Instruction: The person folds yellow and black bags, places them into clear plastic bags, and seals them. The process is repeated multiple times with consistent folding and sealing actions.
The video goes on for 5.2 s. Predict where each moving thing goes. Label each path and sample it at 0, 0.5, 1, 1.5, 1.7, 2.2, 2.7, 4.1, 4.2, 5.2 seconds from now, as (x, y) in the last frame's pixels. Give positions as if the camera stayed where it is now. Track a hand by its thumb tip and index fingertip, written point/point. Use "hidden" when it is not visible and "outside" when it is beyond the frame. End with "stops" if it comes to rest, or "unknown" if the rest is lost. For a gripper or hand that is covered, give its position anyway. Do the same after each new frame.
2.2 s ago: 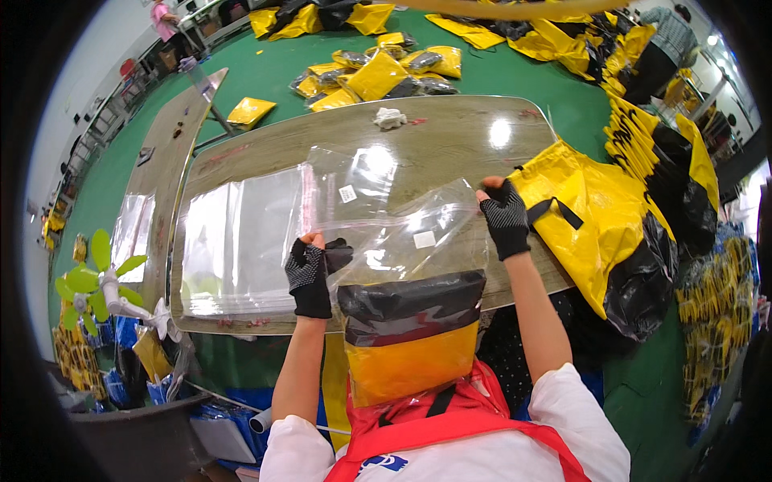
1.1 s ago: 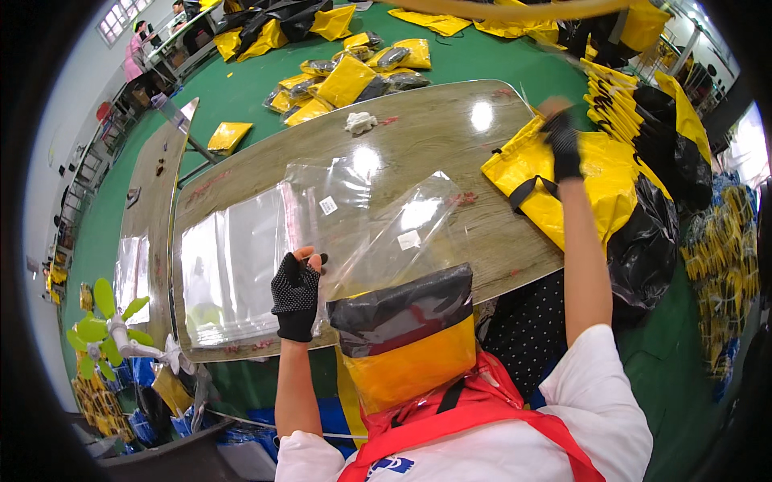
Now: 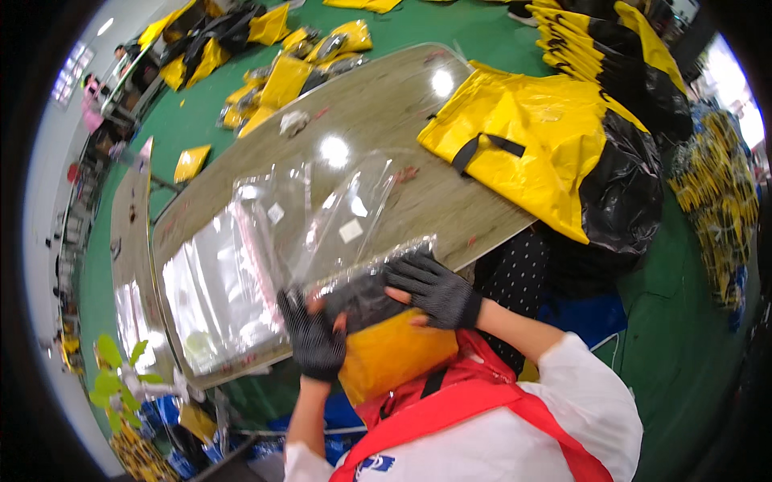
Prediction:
folded yellow and black bag in clear plastic: (386, 323) (330, 185) hidden hidden hidden hidden hidden hidden hidden hidden
yellow and black bag with black handles: (555, 154) (579, 133) (472, 230) (360, 236) (358, 232) (351, 223) (326, 204) (364, 296) (365, 291) (375, 258)
left hand: (342, 319)/(314, 296) (268, 214)/(278, 202) (313, 162)/(315, 164) (206, 252)/(190, 241) (330, 250)/(314, 213) (346, 247)/(329, 212) (392, 235)/(384, 193) (296, 401)/(301, 394) (297, 400)/(302, 394) (412, 275)/(418, 237)
right hand: (409, 317)/(390, 286) (534, 132)/(538, 123) (391, 405)/(375, 391) (491, 149)/(506, 145) (456, 141)/(471, 128) (440, 122)/(442, 111) (351, 69)/(354, 59) (432, 213)/(415, 181) (424, 244)/(403, 207) (410, 200)/(417, 184)

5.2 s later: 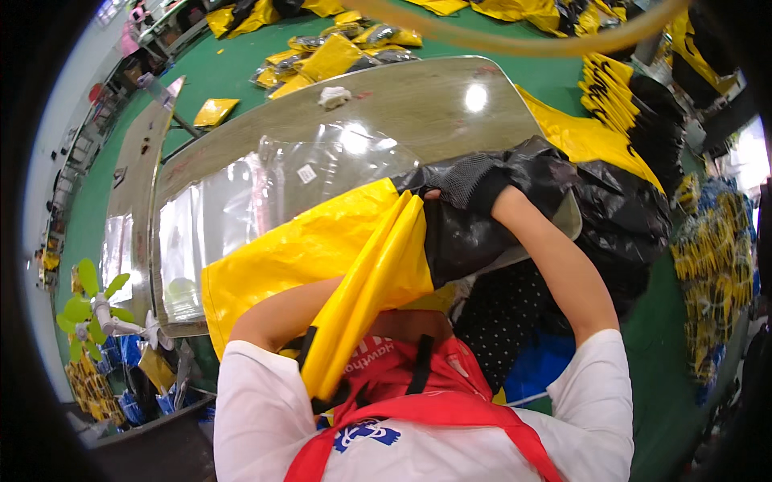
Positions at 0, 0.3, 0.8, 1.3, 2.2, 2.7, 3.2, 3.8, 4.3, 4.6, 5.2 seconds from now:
yellow and black bag with black handles: (392, 247) (361, 250) (368, 247) (382, 239) (337, 246) (327, 260) (364, 237) (392, 244) (388, 236) (387, 232) (488, 236)
left hand: (419, 273)/(435, 238) (276, 341)/(270, 302) (225, 314)/(220, 315) (426, 250)/(417, 208) (409, 199)/(430, 181) (230, 300)/(221, 295) (337, 258)/(329, 227) (435, 208)/(441, 180) (356, 179)/(359, 152) (352, 256)/(353, 244) (489, 268)/(490, 231)
right hand: (435, 201)/(444, 188) (421, 189)/(430, 182) (423, 187)/(441, 178) (428, 188)/(446, 173) (416, 253)/(395, 234) (333, 281)/(322, 231) (318, 266)/(312, 238) (360, 308)/(363, 285) (419, 298)/(419, 242) (435, 292)/(436, 236) (517, 272)/(527, 253)

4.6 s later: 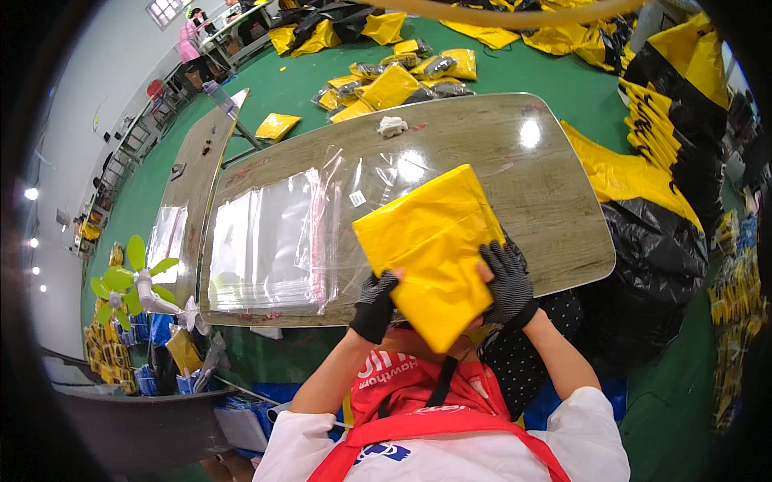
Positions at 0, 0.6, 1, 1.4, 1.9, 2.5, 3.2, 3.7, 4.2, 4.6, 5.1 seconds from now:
yellow and black bag with black handles: (434, 253) (529, 266) (529, 276) (508, 304) (508, 329) (415, 341) (390, 347) (392, 349) (399, 351) (411, 353) (411, 351)
clear plastic bag with white label: (422, 188) (422, 188) (422, 188) (388, 243) (386, 261) (374, 255) (383, 248) (394, 244) (393, 248) (390, 255) (386, 255)
left hand: (400, 270)/(402, 261) (525, 297)/(529, 261) (380, 135)/(375, 130) (365, 239)/(354, 238) (396, 290)/(404, 272) (380, 272)/(391, 267) (356, 317)/(362, 295) (345, 317)/(339, 290) (348, 308)/(354, 300) (361, 318)/(351, 296) (362, 317)/(359, 297)
right hand: (472, 315)/(479, 261) (552, 304)/(565, 286) (559, 313)/(562, 298) (551, 327)/(547, 308) (555, 348)/(551, 327) (460, 369)/(459, 351) (433, 259)/(438, 258) (449, 295)/(451, 287) (454, 300)/(461, 283) (463, 287)/(465, 285) (464, 285)/(465, 268)

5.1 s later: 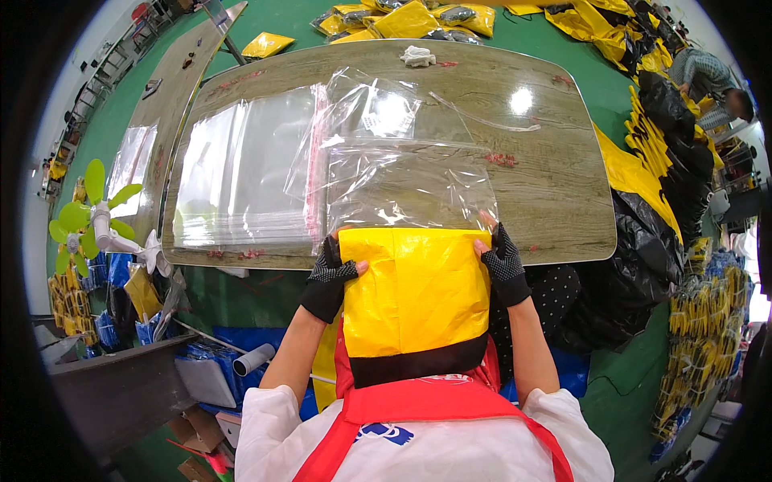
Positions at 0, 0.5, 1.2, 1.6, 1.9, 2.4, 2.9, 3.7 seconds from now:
clear plastic bag with white label: (410, 193) (414, 201) (415, 203) (411, 206) (417, 216) (420, 217) (422, 220) (427, 245)
left hand: (366, 263)/(362, 238) (365, 265)/(352, 241) (352, 266)/(340, 243) (370, 301)/(361, 278) (364, 302)/(366, 294) (359, 296)/(357, 274) (371, 322)/(365, 286) (370, 324)/(365, 294)
right hand: (478, 240)/(479, 221) (498, 251)/(494, 252) (478, 271)/(486, 267) (478, 284)/(480, 263) (473, 307)/(474, 278) (486, 278)/(481, 279) (479, 318)/(477, 310) (465, 341)/(463, 320)

